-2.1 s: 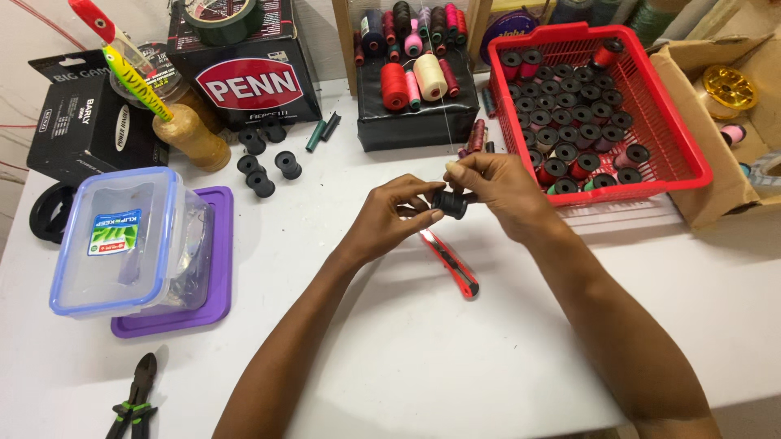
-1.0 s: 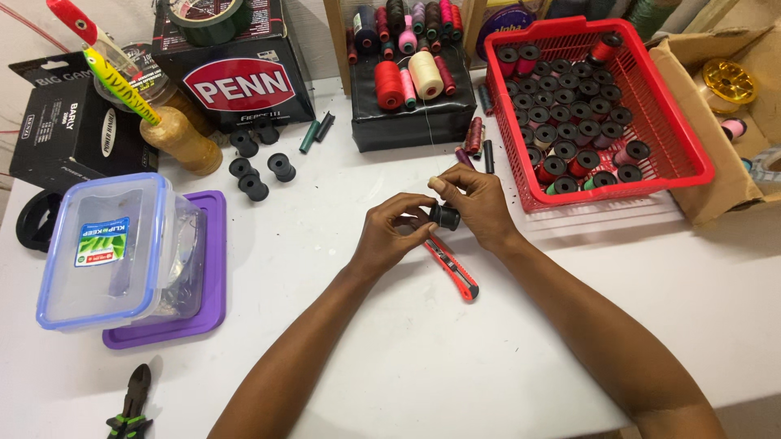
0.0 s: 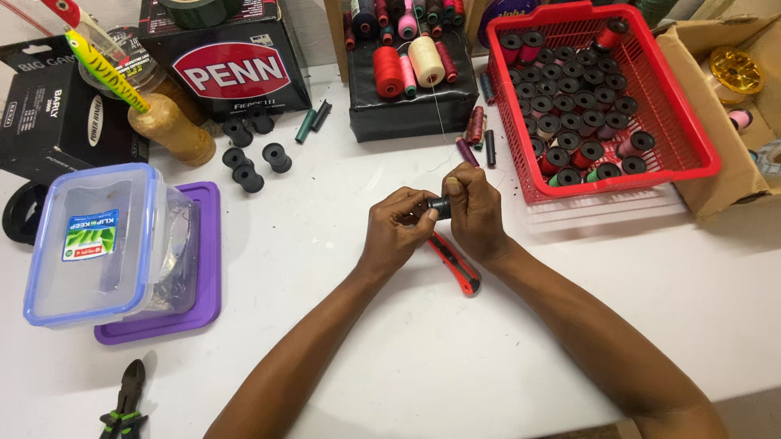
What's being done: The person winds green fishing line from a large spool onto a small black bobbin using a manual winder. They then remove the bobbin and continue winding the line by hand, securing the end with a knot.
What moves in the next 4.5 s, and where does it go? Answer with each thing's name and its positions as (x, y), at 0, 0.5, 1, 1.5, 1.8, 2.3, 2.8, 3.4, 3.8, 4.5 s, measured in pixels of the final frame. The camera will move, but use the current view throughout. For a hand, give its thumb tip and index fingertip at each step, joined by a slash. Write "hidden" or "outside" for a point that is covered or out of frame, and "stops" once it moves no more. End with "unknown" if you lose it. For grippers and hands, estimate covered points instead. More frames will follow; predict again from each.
small black bobbin with green line: (439, 209) (434, 202) (434, 200) (417, 183) (428, 193) (430, 195) (428, 195) (429, 194) (437, 198) (437, 204)
left hand: (435, 212)/(437, 196) (423, 199)/(427, 186) (423, 195)/(425, 184) (405, 183)/(404, 174) (417, 189)/(419, 181) (419, 190)/(421, 186) (417, 187)/(419, 186) (437, 207)/(418, 173) (433, 210)/(426, 177) (432, 214)/(424, 182)
right hand: (454, 181)/(450, 192) (454, 162)/(442, 179) (432, 173)/(430, 185) (425, 178)/(418, 183) (424, 176)/(419, 177) (424, 171)/(422, 183) (430, 171)/(428, 179) (436, 169)/(432, 178) (438, 166)/(434, 176) (428, 180)/(428, 197)

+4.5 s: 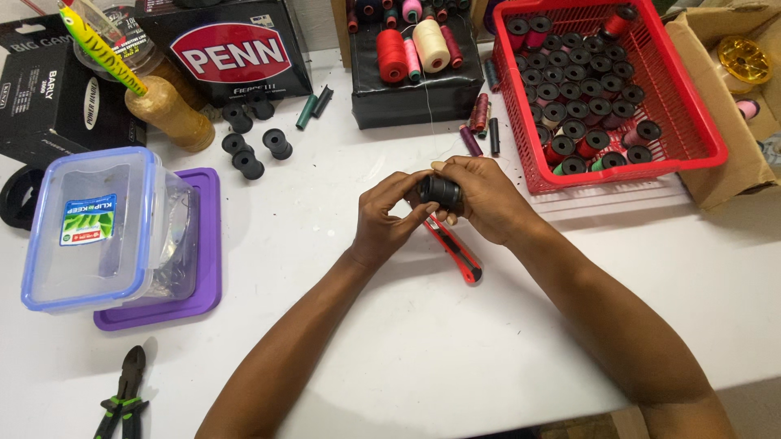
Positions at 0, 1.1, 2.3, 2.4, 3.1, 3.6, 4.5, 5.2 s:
small black bobbin with green line: (441, 191) (464, 221) (455, 196) (453, 196) (452, 192) (446, 188) stops
left hand: (435, 202)/(428, 169) (467, 231)/(453, 214) (450, 209)/(441, 177) (448, 209)/(439, 179) (451, 208)/(437, 175) (444, 203)/(432, 172) stops
right hand: (433, 168)/(432, 184) (509, 185)/(454, 222) (474, 198)/(472, 185) (463, 204)/(467, 187) (460, 201)/(465, 179) (452, 203)/(460, 173) (463, 191)/(461, 166) (459, 193)/(461, 169)

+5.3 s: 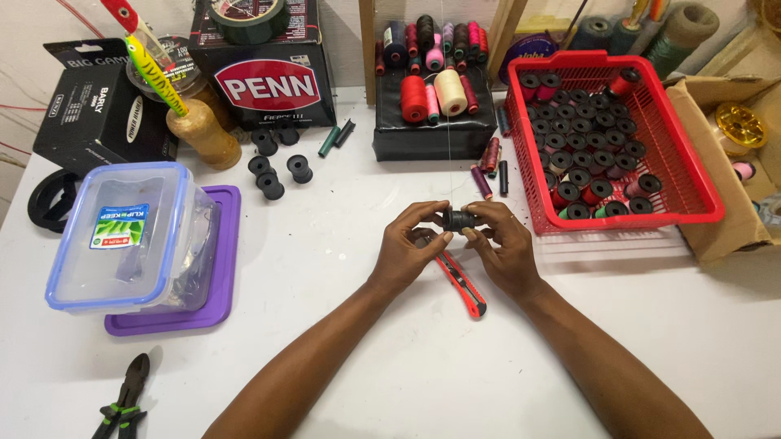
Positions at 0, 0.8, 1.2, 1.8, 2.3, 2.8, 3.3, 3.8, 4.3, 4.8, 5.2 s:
right hand: (468, 229)/(470, 210) (465, 232)/(466, 214) (463, 231)/(465, 213) (463, 229)/(469, 214) (468, 227)/(471, 209) (462, 231)/(470, 217) (469, 226)/(472, 210) (469, 228)/(471, 210) (465, 229)/(471, 218) (463, 229)/(468, 226) (460, 231)/(465, 231)

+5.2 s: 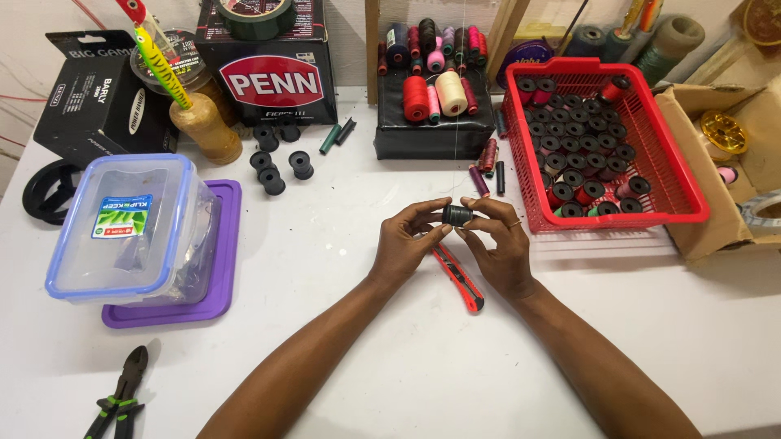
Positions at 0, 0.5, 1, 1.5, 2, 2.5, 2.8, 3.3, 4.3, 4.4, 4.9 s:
right hand: (460, 227)/(465, 226) (468, 222)/(469, 207) stops

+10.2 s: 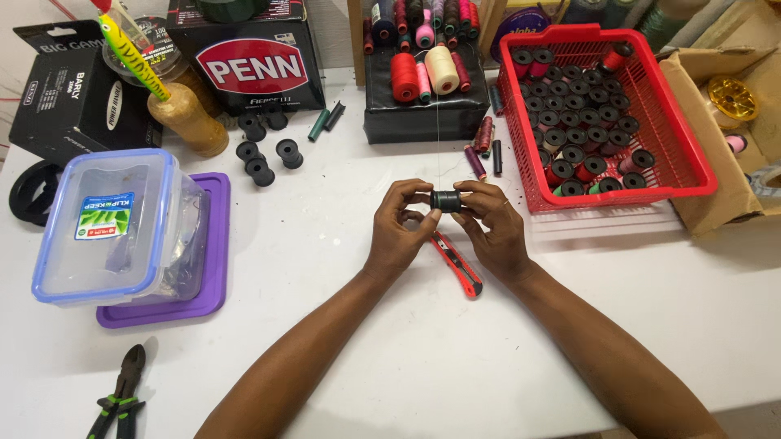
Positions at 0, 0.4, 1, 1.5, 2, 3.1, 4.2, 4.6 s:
left hand: (438, 210)/(429, 189) (439, 213)/(427, 186) (439, 215)/(429, 188) (443, 218)/(435, 194) (449, 218)/(432, 188) (446, 219)/(442, 191) (457, 227)/(444, 189) (435, 206)/(434, 184)
right hand: (459, 211)/(464, 198) (433, 171)/(430, 176) (432, 169)/(430, 174) (436, 169)/(437, 176) (440, 170)/(443, 175) (442, 169)/(444, 175) (445, 169)/(443, 178) (449, 166)/(448, 177)

